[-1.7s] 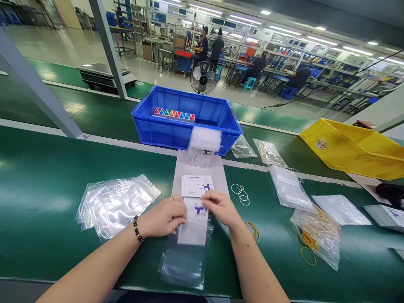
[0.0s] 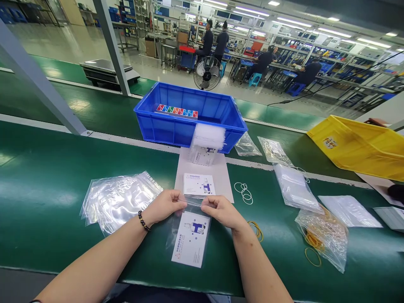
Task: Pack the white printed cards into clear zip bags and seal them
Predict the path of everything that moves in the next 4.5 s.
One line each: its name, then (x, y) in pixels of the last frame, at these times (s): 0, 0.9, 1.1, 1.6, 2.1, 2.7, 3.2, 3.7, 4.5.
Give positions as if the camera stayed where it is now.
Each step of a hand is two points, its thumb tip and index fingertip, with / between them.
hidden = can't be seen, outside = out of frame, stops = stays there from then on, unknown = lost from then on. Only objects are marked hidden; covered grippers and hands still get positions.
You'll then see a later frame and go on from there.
clear zip bag: (189, 233) (187, 235) (186, 235) (186, 230) (185, 236) (183, 232) (208, 177) (203, 154) hidden
white printed card: (191, 239) (189, 241) (188, 241) (186, 236) (186, 243) (183, 239) (210, 177) (201, 160) hidden
left hand: (188, 205)/(184, 206) (188, 201)/(184, 206) (188, 203)/(186, 208) (187, 200)/(182, 206) (188, 205)/(186, 211) (186, 203)/(183, 210) (163, 179)/(174, 179) unknown
right hand: (201, 208)/(204, 212) (195, 205)/(196, 213) (194, 205)/(195, 213) (198, 205)/(201, 214) (192, 207)/(195, 217) (195, 215)/(201, 214) (216, 180)/(214, 184) (211, 159)/(209, 161) (215, 178)/(214, 176)

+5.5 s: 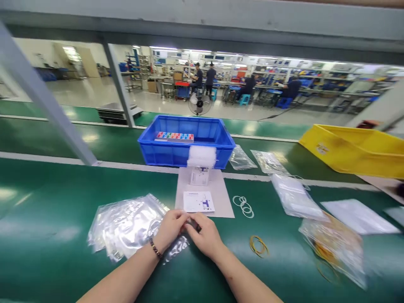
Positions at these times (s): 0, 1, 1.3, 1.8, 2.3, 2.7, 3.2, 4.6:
clear zip bag: (174, 242) (183, 239) (185, 256) (187, 264) (187, 264) (193, 253) (191, 250) (190, 266)
white printed card: (199, 201) (199, 201) (199, 201) (201, 200) (198, 235) (195, 259) (192, 257) (193, 265)
left hand: (190, 213)/(187, 224) (184, 211)/(181, 216) (186, 226)/(179, 232) (190, 233)/(188, 238) (193, 227)/(191, 234) (193, 224)/(191, 223) (193, 223)/(189, 228) (191, 223)/(181, 232)
right hand: (189, 224)/(184, 220) (190, 224)/(188, 225) (197, 239)/(203, 242) (213, 201)/(216, 192) (208, 214)/(206, 214) (203, 229)/(198, 225) (197, 223)/(198, 228) (193, 218)/(187, 215)

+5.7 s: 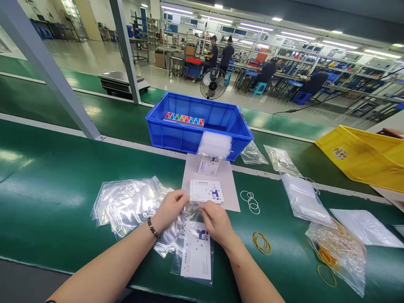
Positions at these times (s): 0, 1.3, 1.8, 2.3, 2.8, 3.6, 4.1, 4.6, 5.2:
clear zip bag: (186, 229) (196, 251) (197, 246) (199, 243) (198, 241) (197, 244) (198, 252) stops
white printed card: (206, 191) (214, 204) (199, 250) (199, 250) (199, 247) (197, 248) (198, 254) stops
clear zip bag: hidden hidden hidden hidden hidden hidden (160, 222) (163, 222) (185, 222)
left hand: (189, 198)/(189, 205) (198, 219)/(197, 223) (201, 214)/(200, 211) (198, 214)/(195, 219) (196, 210)/(192, 213) (185, 202)/(181, 209) (163, 206)/(157, 213) (164, 211)/(157, 212) (180, 226)/(176, 234)
right hand: (202, 210)/(196, 212) (231, 196)/(228, 196) (208, 220)/(207, 221) (206, 216)/(206, 219) (208, 210)/(211, 216) (203, 214)/(205, 220) (202, 209)/(201, 214) (194, 215)/(192, 219) (199, 208)/(190, 207)

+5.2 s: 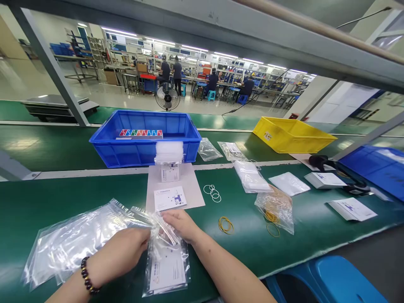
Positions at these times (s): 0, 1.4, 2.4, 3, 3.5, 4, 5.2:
clear zip bag: (148, 236) (149, 242) (164, 251) (164, 257) (160, 248) (160, 249) (158, 251)
white printed card: (170, 199) (170, 199) (172, 197) (167, 228) (157, 255) (157, 254) (153, 256)
left hand: (144, 242)/(141, 253) (156, 211)/(145, 227) (160, 232)/(157, 239) (161, 222)/(159, 231) (161, 219)/(158, 221) (161, 220)/(159, 225) (161, 218)/(161, 224)
right hand: (160, 215)/(155, 219) (155, 227)/(158, 217) (185, 195)/(187, 187) (176, 205)/(174, 205) (166, 220)/(165, 221) (168, 218)/(170, 222) (165, 222)/(167, 221)

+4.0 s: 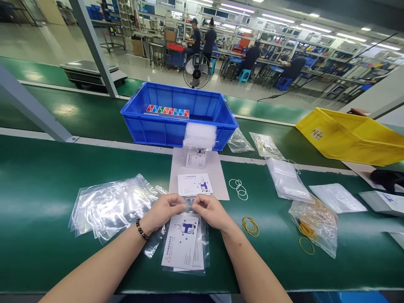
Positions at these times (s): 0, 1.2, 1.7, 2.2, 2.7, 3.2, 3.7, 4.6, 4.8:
white printed card: (181, 240) (177, 242) (175, 247) (180, 252) stops
clear zip bag: hidden hidden hidden (155, 227) (159, 219) (176, 230) (182, 233) (185, 236) (185, 235)
left hand: (187, 206)/(183, 210) (186, 204)/(185, 210) (188, 208)/(188, 211) (166, 207)/(161, 212) (156, 212)/(153, 219) (186, 197)/(183, 209) (186, 209)/(177, 217) (179, 212)/(175, 216) (184, 215)/(179, 219)
right hand: (193, 206)/(194, 210) (190, 210)/(191, 209) (187, 210)/(192, 215) (194, 205)/(197, 211) (188, 200)/(181, 200) (189, 206)/(182, 201) (194, 200)/(191, 207) (205, 190)/(207, 186) (211, 186)/(215, 176)

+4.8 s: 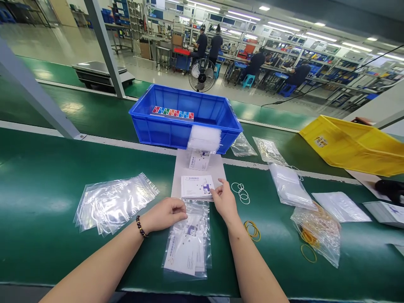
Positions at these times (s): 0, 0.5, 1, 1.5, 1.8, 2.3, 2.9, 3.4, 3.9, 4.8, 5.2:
clear zip bag: (187, 236) (186, 250) (190, 237) (189, 238) (189, 237) (188, 238) hidden hidden hidden hidden hidden
white printed card: (198, 186) (194, 219) (189, 243) (184, 245) (185, 246) stops
clear zip bag: hidden hidden hidden hidden (122, 200) (128, 203) (176, 225) (175, 223) (178, 226) (183, 237) (185, 242)
white printed card: hidden (196, 187) (196, 187) (196, 187) (196, 187) (196, 187) (196, 187) (196, 187) (196, 187) (200, 183) (200, 199)
left hand: (187, 215)/(182, 219) (191, 211)/(187, 217) (189, 209)/(185, 212) (190, 209)/(187, 212) (181, 202)/(180, 201) (141, 197)/(137, 206) (191, 195)/(190, 205) (193, 205)/(189, 213) (186, 197)/(189, 194) (186, 208)/(183, 212) (188, 207)/(185, 211)
right hand: (213, 188)/(218, 178) (208, 197)/(206, 199) (197, 210)/(193, 204) (193, 207)/(196, 213) (197, 202)/(197, 203) (193, 201)/(193, 206) (193, 205)/(190, 198) unknown

